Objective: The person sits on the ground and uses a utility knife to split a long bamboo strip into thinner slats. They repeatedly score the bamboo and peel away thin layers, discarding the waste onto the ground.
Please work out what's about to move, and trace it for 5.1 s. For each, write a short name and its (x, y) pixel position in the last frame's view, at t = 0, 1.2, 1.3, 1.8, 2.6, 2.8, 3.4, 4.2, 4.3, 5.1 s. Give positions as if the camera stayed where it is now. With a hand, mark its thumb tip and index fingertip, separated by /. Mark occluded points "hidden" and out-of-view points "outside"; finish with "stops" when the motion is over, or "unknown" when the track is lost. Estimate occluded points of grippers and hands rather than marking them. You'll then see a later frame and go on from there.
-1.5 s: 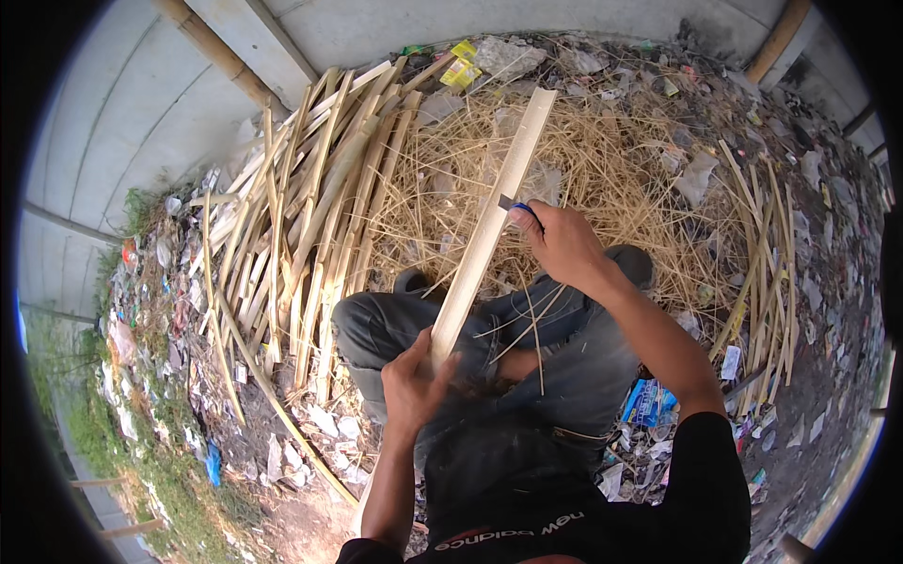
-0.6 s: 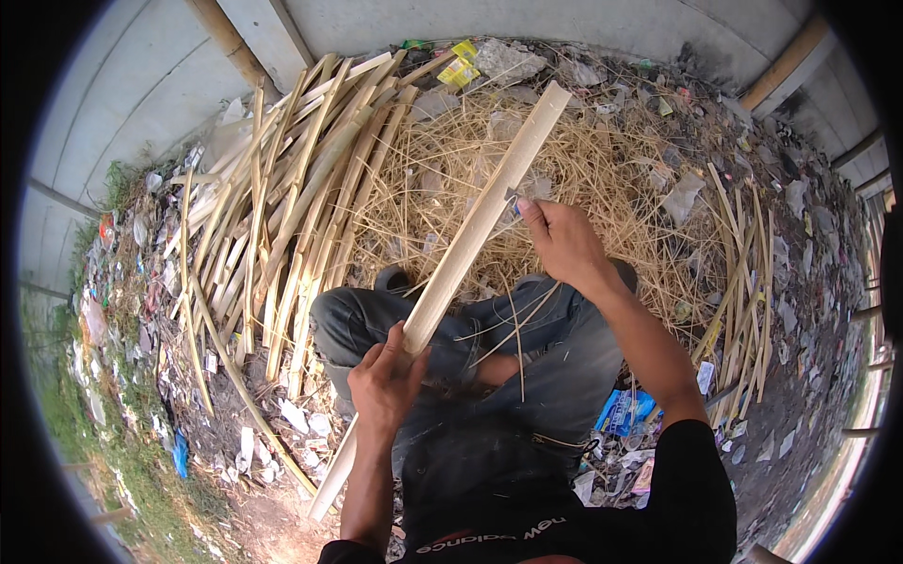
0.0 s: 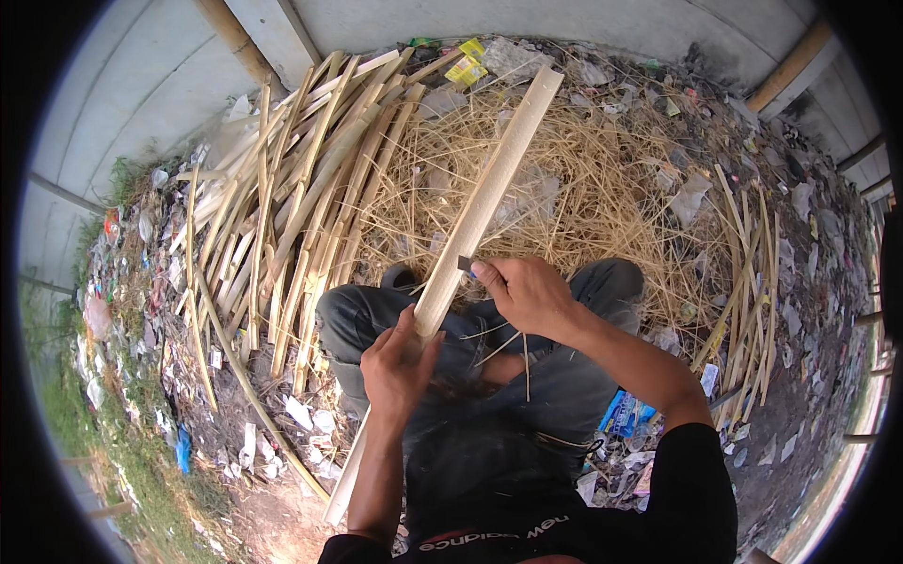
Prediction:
long flat bamboo strip: (446, 279) (442, 293) (443, 293) (451, 297) (438, 296) (445, 293) (450, 296) (460, 306) (461, 309) (450, 302)
blue utility knife: (487, 271) (483, 287) (484, 289) (482, 298) (465, 326) (490, 349) (489, 347) (488, 363) stops
left hand: (437, 341)/(409, 308) (443, 344)/(422, 295) (442, 344)/(422, 295) (448, 350)/(431, 304) (452, 340)/(421, 290) (462, 341)/(427, 291) (472, 348)/(433, 289) (474, 351)/(438, 303) (471, 353)/(439, 305) (461, 350)/(450, 309)
right hand: (486, 245)/(505, 266) (460, 298)/(485, 297) (458, 303)/(487, 299) (451, 317)/(479, 301) (462, 337)/(472, 329) (464, 340)/(478, 355) (465, 334)/(486, 362) (470, 339)/(483, 374) (470, 342)/(483, 376) (461, 340)/(483, 373)

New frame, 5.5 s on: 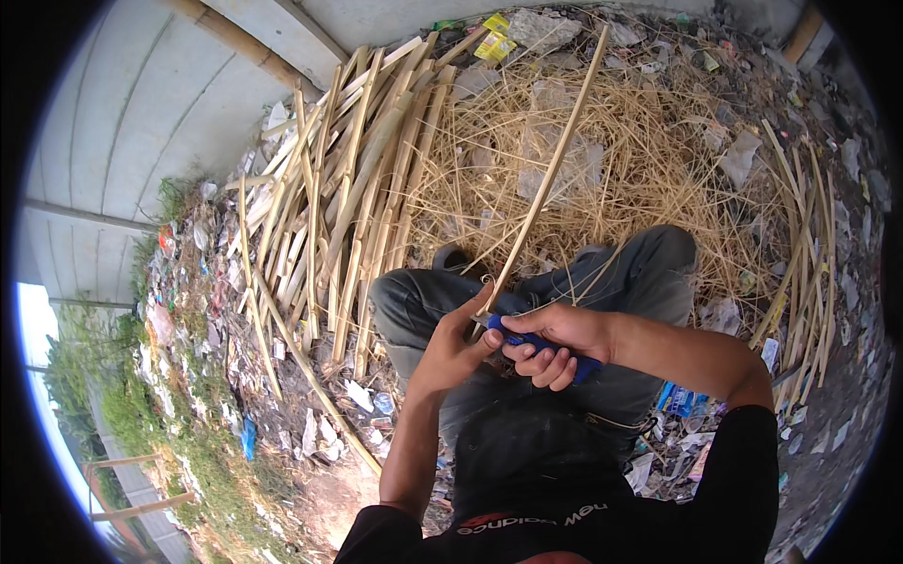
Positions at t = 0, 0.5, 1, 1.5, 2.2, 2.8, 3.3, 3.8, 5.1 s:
long flat bamboo strip: (501, 282) (506, 286) (504, 290) (498, 285) (501, 294) (439, 268) (469, 260) (455, 265) (485, 266)
blue utility knife: (533, 343) (528, 355) (518, 357) (523, 349) (543, 300) (663, 174) (531, 248) (499, 299) (536, 219)
left hand: (504, 332)/(493, 288) (507, 344)/(492, 292) (505, 341)/(496, 299) (507, 338)/(502, 293) (511, 342)/(492, 313) (448, 331)/(421, 298) (483, 303)/(447, 266) (470, 291)/(436, 256) (488, 318)/(460, 276)
right hand: (503, 319)/(528, 351) (500, 325)/(506, 360) (502, 327)/(506, 362) (498, 319)/(510, 359) (532, 262)/(544, 312) (660, 134)/(650, 161) (504, 275)/(525, 265) (478, 324)/(492, 313) (524, 223)/(546, 224)

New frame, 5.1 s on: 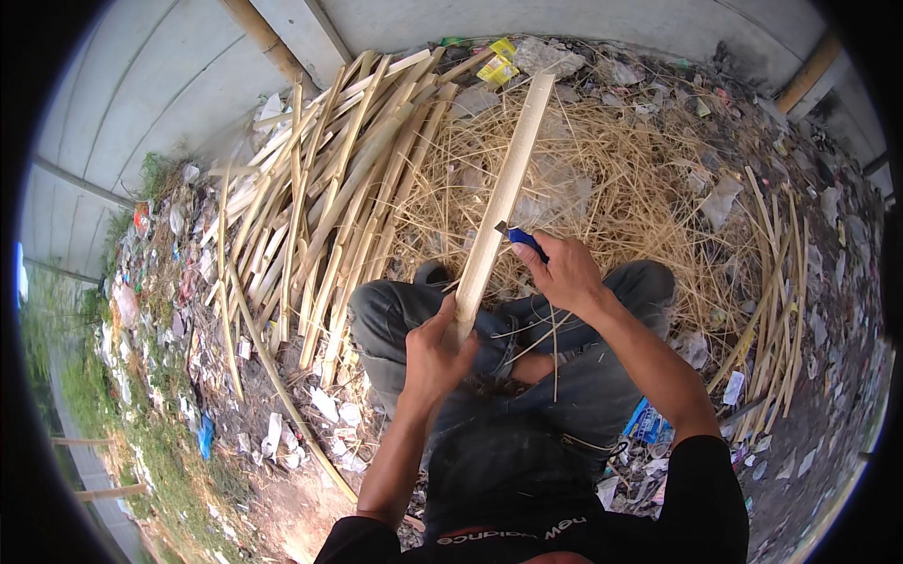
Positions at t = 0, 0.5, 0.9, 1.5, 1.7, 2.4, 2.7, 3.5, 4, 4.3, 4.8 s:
long flat bamboo strip: (473, 285) (474, 288) (484, 312) (493, 299) (494, 308) (483, 317) (483, 301) (482, 326) (468, 323) (485, 305) (473, 308)
blue utility knife: (528, 244) (520, 268) (684, 164) (598, 200) (574, 219) (533, 251) (520, 275) (557, 209) (606, 178) (626, 204) (618, 201)
left hand: (471, 336)/(447, 293) (468, 344)/(447, 298) (451, 391)/(440, 346) (506, 325)/(494, 310) (504, 313)/(503, 305) (499, 301)/(504, 291) (493, 301)/(500, 288) (479, 373)/(487, 365) (452, 386)/(458, 375) (463, 363)/(464, 358) (443, 379)/(445, 368)
right hand: (518, 247)/(535, 250) (512, 278)/(532, 266) (665, 158)/(664, 187) (589, 198)/(584, 222) (574, 218)/(568, 243) (519, 250)/(537, 259) (508, 278)/(528, 282) (549, 205)/(565, 226) (604, 170)/(597, 201) (606, 203)/(605, 201) (592, 199)/(585, 206)

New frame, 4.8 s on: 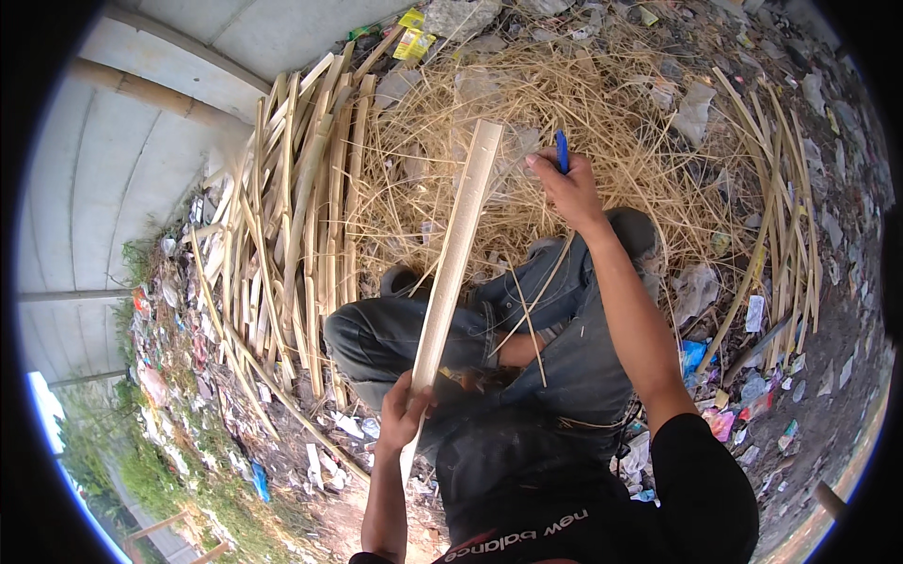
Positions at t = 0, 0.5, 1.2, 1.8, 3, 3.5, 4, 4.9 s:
long flat bamboo strip: (442, 307) (444, 333) (442, 338) (416, 325) (433, 333) (413, 332) (408, 336) (416, 358)
blue utility knife: (562, 151) (573, 143) (535, 170) (452, 258) (492, 195) (441, 279) (463, 248) (450, 287)
left hand: (429, 387)/(431, 375) (427, 393)/(427, 389) (459, 327)/(443, 305) (433, 301)/(412, 281) (445, 329)/(431, 301) (423, 315)/(413, 292) (414, 321)/(407, 300) (424, 342)/(428, 325)
right hand: (529, 158)/(527, 167) (542, 145)/(535, 148) (505, 178)/(520, 196) (443, 266)/(472, 263) (484, 199)/(475, 221) (432, 286)/(452, 277) (443, 269)/(459, 262) (441, 296)/(465, 283)

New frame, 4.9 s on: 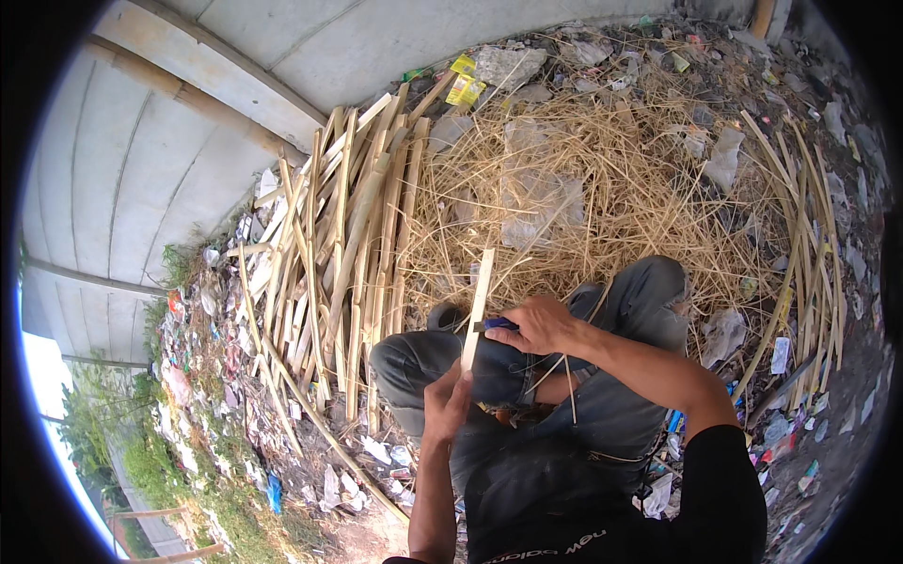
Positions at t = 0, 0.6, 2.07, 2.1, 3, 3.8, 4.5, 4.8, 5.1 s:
long flat bamboo strip: (460, 388) (460, 386) (476, 375) (478, 376) (543, 337) (578, 379) (585, 378) (586, 381) (608, 376)
blue utility knife: (498, 324) (504, 326) (549, 244) (546, 245) (676, 202) (730, 316) (691, 342) (684, 347) (652, 370)
left hand: (469, 373)/(474, 358) (473, 370)/(471, 353) (490, 369)/(472, 347) (491, 368)/(473, 346) (465, 440)/(450, 408) (475, 441)/(474, 420) (496, 434)/(492, 417) (500, 435)/(498, 419) (556, 421)/(552, 408)
right hand: (489, 331)/(512, 322) (494, 332)/(515, 327) (529, 250)/(535, 269) (527, 253)/(533, 272) (650, 196)/(649, 212) (721, 308)/(723, 314) (682, 335)/(688, 342) (669, 344)/(676, 352) (640, 366)/(648, 372)

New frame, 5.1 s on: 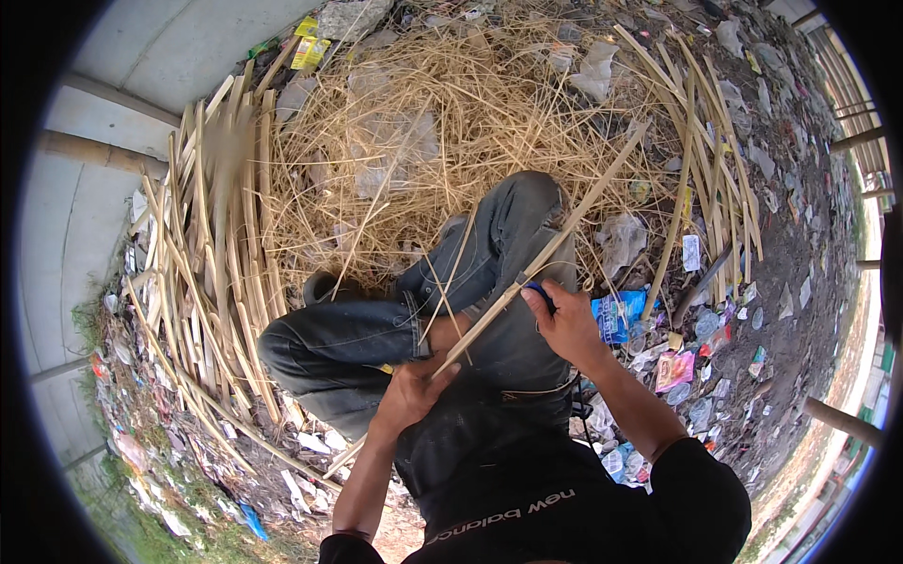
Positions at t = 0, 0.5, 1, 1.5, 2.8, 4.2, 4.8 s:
long flat bamboo strip: (497, 309) (501, 309) (498, 312) (498, 311) (500, 310) (522, 313) (520, 311)
blue utility knife: (542, 293) (548, 288) (550, 291) (550, 293) (570, 304) (588, 292) (584, 295)
left hand: (455, 369)/(448, 356) (463, 366)/(457, 357) (464, 364)/(458, 348) (465, 364)/(456, 348) (470, 359)/(462, 342) (492, 355)/(475, 335) (493, 354)/(476, 332)
right hand: (526, 292)/(538, 295) (534, 289)/(535, 296) (533, 294)/(540, 299) (531, 298)/(553, 303) (547, 286)/(569, 309) (563, 280)/(569, 303) (556, 296)/(577, 307)

